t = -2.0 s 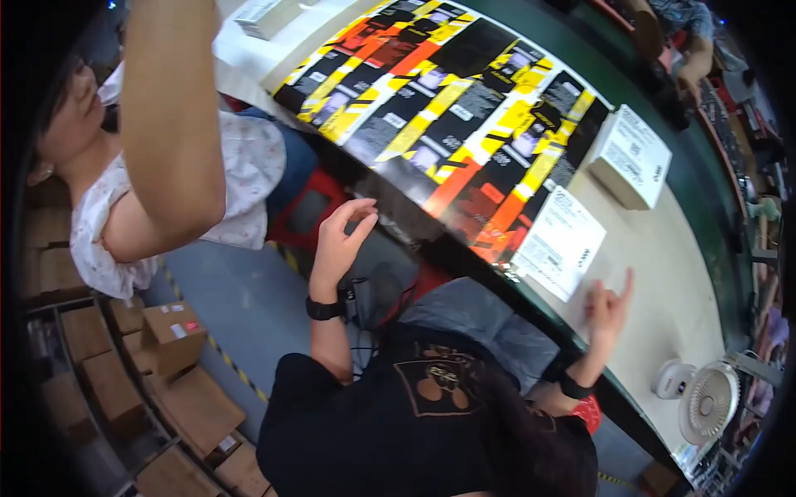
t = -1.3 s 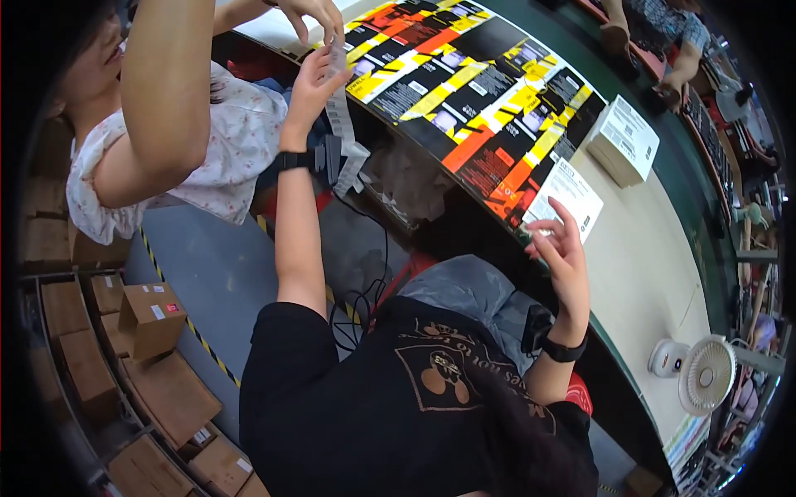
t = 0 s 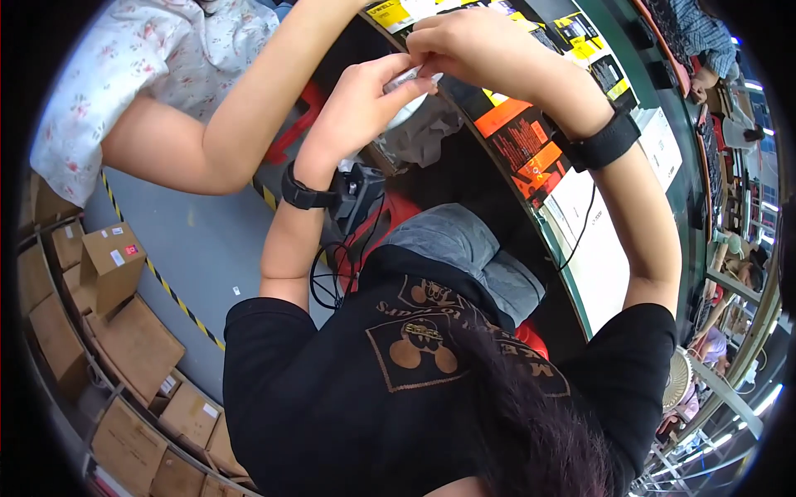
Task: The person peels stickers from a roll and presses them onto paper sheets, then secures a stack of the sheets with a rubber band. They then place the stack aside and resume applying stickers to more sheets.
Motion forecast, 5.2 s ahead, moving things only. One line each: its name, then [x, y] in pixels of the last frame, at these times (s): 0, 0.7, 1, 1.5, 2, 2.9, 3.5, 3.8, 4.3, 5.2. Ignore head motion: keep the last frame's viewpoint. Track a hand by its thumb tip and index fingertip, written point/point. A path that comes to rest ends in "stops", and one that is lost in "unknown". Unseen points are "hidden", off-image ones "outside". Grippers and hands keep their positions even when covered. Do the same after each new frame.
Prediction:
strip of QR code stickers: [405, 97] [490, 161] [521, 179] [296, 126] [635, 282] [589, 329] [605, 305] [601, 297] [599, 291] [546, 311]
QR code sticker: hidden hidden hidden hidden hidden hidden [617, 318] [617, 308] [603, 291] [589, 269]
left hand: [424, 88]/[427, 73] [501, 146]/[489, 161] [522, 152]/[495, 163] [152, 85]/[180, 73] [650, 280]/[657, 261] [584, 330]/[584, 325] [622, 276]/[627, 290] [619, 274]/[621, 278] [607, 290]/[604, 274] [531, 301]/[538, 298]
right hand: [436, 72]/[429, 62] [513, 156]/[529, 142] [529, 183]/[543, 160] [477, 153]/[495, 64] [608, 292]/[617, 270] [601, 328]/[596, 320] [607, 320]/[630, 319] [633, 333]/[651, 312] [613, 300]/[614, 291] [596, 277]/[593, 275]

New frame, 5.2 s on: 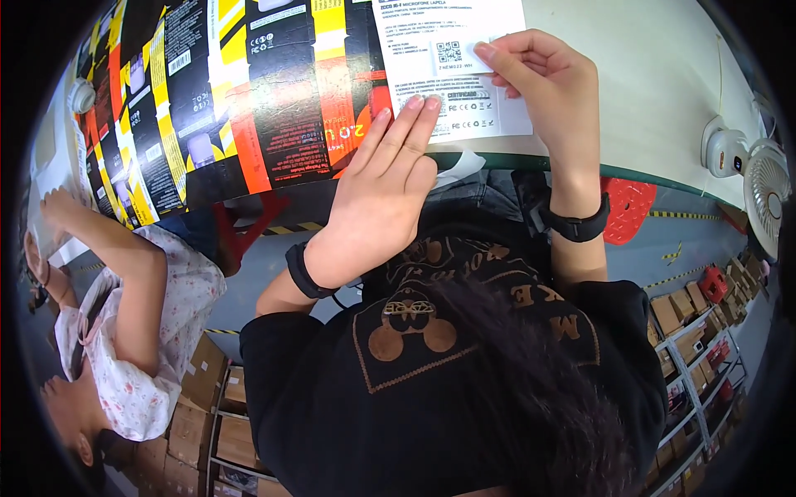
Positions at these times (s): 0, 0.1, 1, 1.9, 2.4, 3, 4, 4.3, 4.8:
strip of QR code stickers: [460, 168] [456, 170] [434, 181] [480, 167] [503, 163] [494, 221] [503, 227] [500, 225] [482, 217]
white printed sheet: [453, 65] [453, 65] [450, 70] [590, 86] [583, 76] [583, 76] [583, 76] [583, 76] [579, 96]
QR code sticker: [458, 56] [453, 59] hidden [588, 89] hidden hidden hidden hidden hidden
QR code sticker: hidden hidden hidden hidden [533, 162] [510, 89] [489, 114] [479, 114] [489, 113]
left hand: [420, 179]/[414, 175] [418, 183]/[412, 179] [409, 186]/[404, 176] [473, 154]/[479, 132] [496, 175]/[459, 168] [469, 227]/[455, 214] [480, 235]/[469, 234] [478, 240]/[467, 219] [467, 225]/[459, 205]
right hand: [486, 51]/[487, 50] [478, 55]/[482, 54] [456, 121]/[445, 62] [615, 109]/[627, 70] [552, 141]/[552, 120] [530, 83]/[532, 81] [525, 102]/[528, 96] [504, 99]/[537, 95] [570, 163]/[581, 97]

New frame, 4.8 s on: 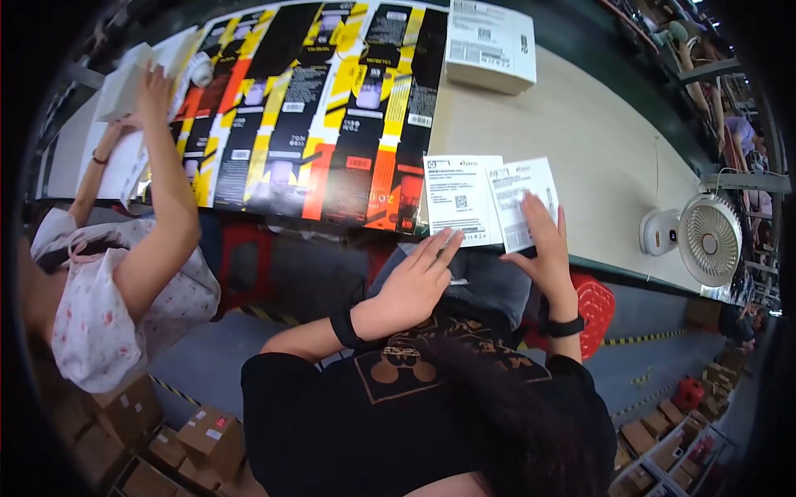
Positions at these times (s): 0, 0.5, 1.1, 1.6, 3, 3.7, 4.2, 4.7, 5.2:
strip of QR code stickers: [451, 276] [437, 264] [431, 257] hidden [379, 202] [300, 108] [314, 226] [394, 264] [524, 265]
white printed sheet: [526, 203] [491, 186] [474, 194] [583, 191] [543, 102] [477, 32] hidden hidden hidden
white printed sheet: [461, 200] [475, 217] [475, 217] [475, 217] [526, 90] hidden hidden hidden hidden
left hand: [440, 287]/[435, 272] [429, 281]/[420, 274] [420, 267]/[409, 266] unknown
right hand: [518, 251]/[524, 199] [491, 229]/[499, 187] [490, 243]/[520, 186] [572, 237]/[579, 218] [588, 140]/[579, 104] [404, 100]/[396, 56] [358, 63]/[362, 59] [360, 71]/[364, 70] [512, 111]/[532, 115]

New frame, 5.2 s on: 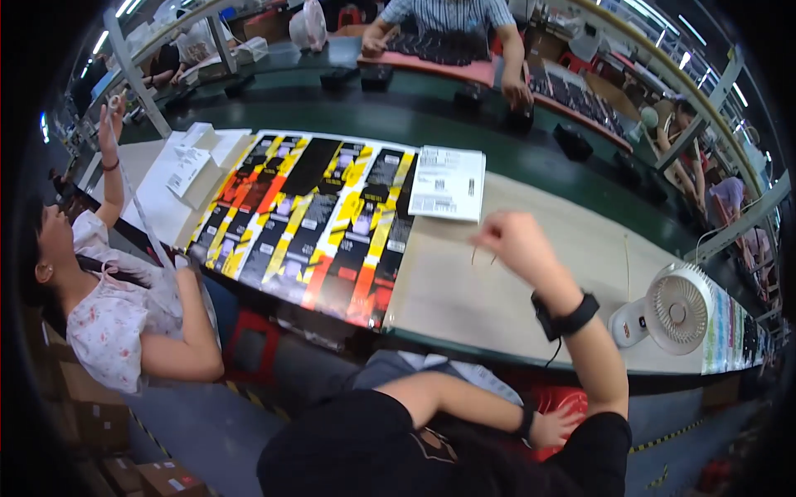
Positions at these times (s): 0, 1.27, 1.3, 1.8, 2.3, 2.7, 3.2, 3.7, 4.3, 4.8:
stack of white printed sheets: [448, 185] [448, 185] [451, 191] [460, 203] [471, 233] [475, 254] [454, 241] [471, 231] [474, 269] [459, 255]
yellow rubber band: [483, 252] hidden hidden hidden [511, 267] [527, 280] hidden hidden [504, 281] [450, 283]
left hand: [553, 451]/[573, 445] [437, 166]/[420, 151] [430, 160]/[412, 150] [463, 185]/[446, 171] [458, 264]/[442, 209] [439, 270]/[471, 217] [488, 276]/[522, 260] [536, 337]/[521, 317] [473, 277]/[473, 238] [412, 280]/[438, 206]
right hand: [472, 240]/[490, 241] [507, 192]/[500, 185] [503, 186]/[505, 181] [476, 179]/[474, 186] [478, 275]/[489, 218] [490, 295]/[519, 205] [469, 277]/[488, 218] [475, 267]/[485, 224] [470, 279]/[484, 227] [473, 281]/[481, 231]

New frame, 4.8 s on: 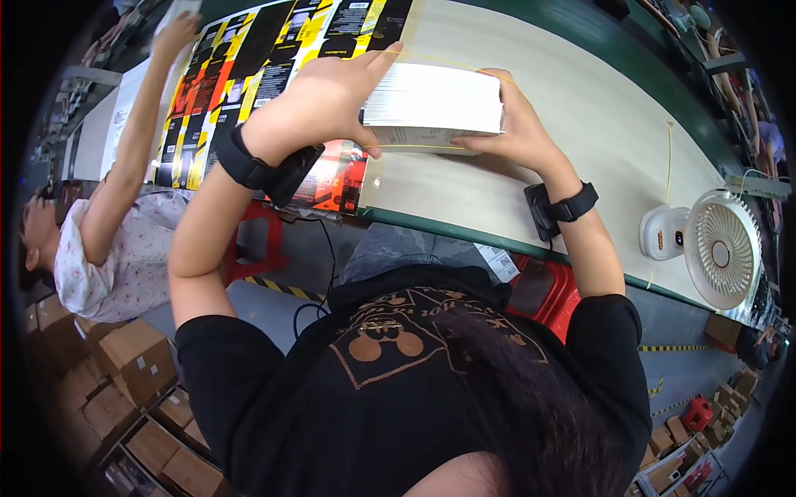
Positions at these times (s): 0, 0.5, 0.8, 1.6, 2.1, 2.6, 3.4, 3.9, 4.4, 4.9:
stack of white printed sheets: [432, 107] [428, 97] [433, 99] [448, 3] [472, 3] stops
stack of white printed sheets: [182, 12] [182, 12] [182, 12] [182, 12] [267, 68] [293, 94] [346, 144] [375, 149] [343, 132] [389, 118]
yellow rubber band: [420, 147] [421, 133] [425, 135] [445, 21] [426, 8] [426, 8] hidden hidden hidden hidden
yellow rubber band: hidden hidden [283, 72] [283, 72] [272, 73] hidden hidden [427, 234] hidden hidden
left hand: [372, 145]/[397, 46] [389, 133]/[387, 65] [386, 132]/[369, 54] outside/[450, 1] [257, 63]/[257, 70] [281, 59]/[285, 75] [350, 118]/[363, 130] [346, 136]/[361, 133] [295, 139]/[319, 94] [374, 141]/[401, 75]
right hand: [459, 142]/[469, 75] [519, 65]/[471, 59] [577, 65]/[547, 56] outside [282, 59]/[278, 36] [308, 69]/[311, 61] [340, 200]/[350, 196] [434, 251]/[455, 251] [377, 13]/[394, 19] [383, 152]/[351, 54]

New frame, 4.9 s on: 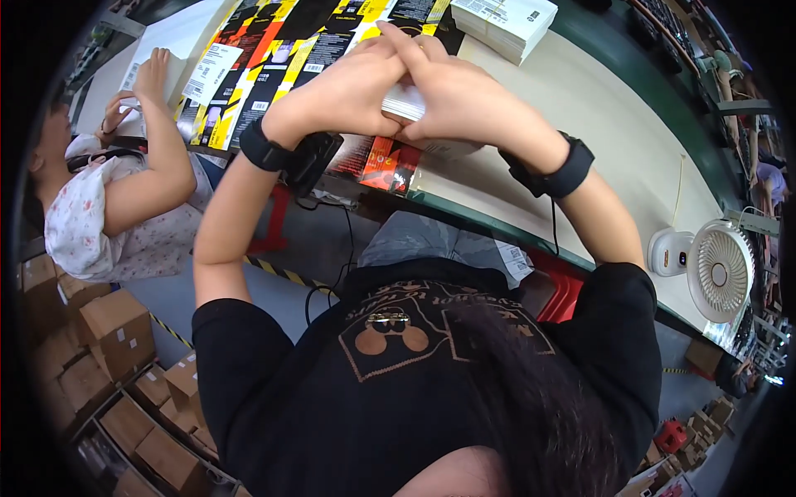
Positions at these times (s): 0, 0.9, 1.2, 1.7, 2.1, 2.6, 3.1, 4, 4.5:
strip of QR code stickers: [515, 261] [515, 261] [515, 261] [515, 261] [515, 261] [532, 269] [509, 280] [474, 222] [493, 225]
stack of white printed sheets: [408, 106] [384, 119] [353, 115] [392, 124] [434, 131] stops
left hand: [391, 124]/[428, 67] [372, 119]/[355, 76] [338, 103]/[329, 82] [451, 163]/[445, 92] [479, 163]/[496, 96] [496, 179]/[519, 124] [440, 255]/[448, 237] [469, 229]/[487, 198] [493, 217]/[488, 202]
right hand: [401, 133]/[387, 40] [380, 136]/[403, 101] [372, 125]/[398, 97] [519, 136]/[546, 112] [546, 282]/[558, 261] [539, 301]/[546, 297] [578, 330]/[585, 314] [511, 230]/[534, 199] [516, 231]/[521, 221]

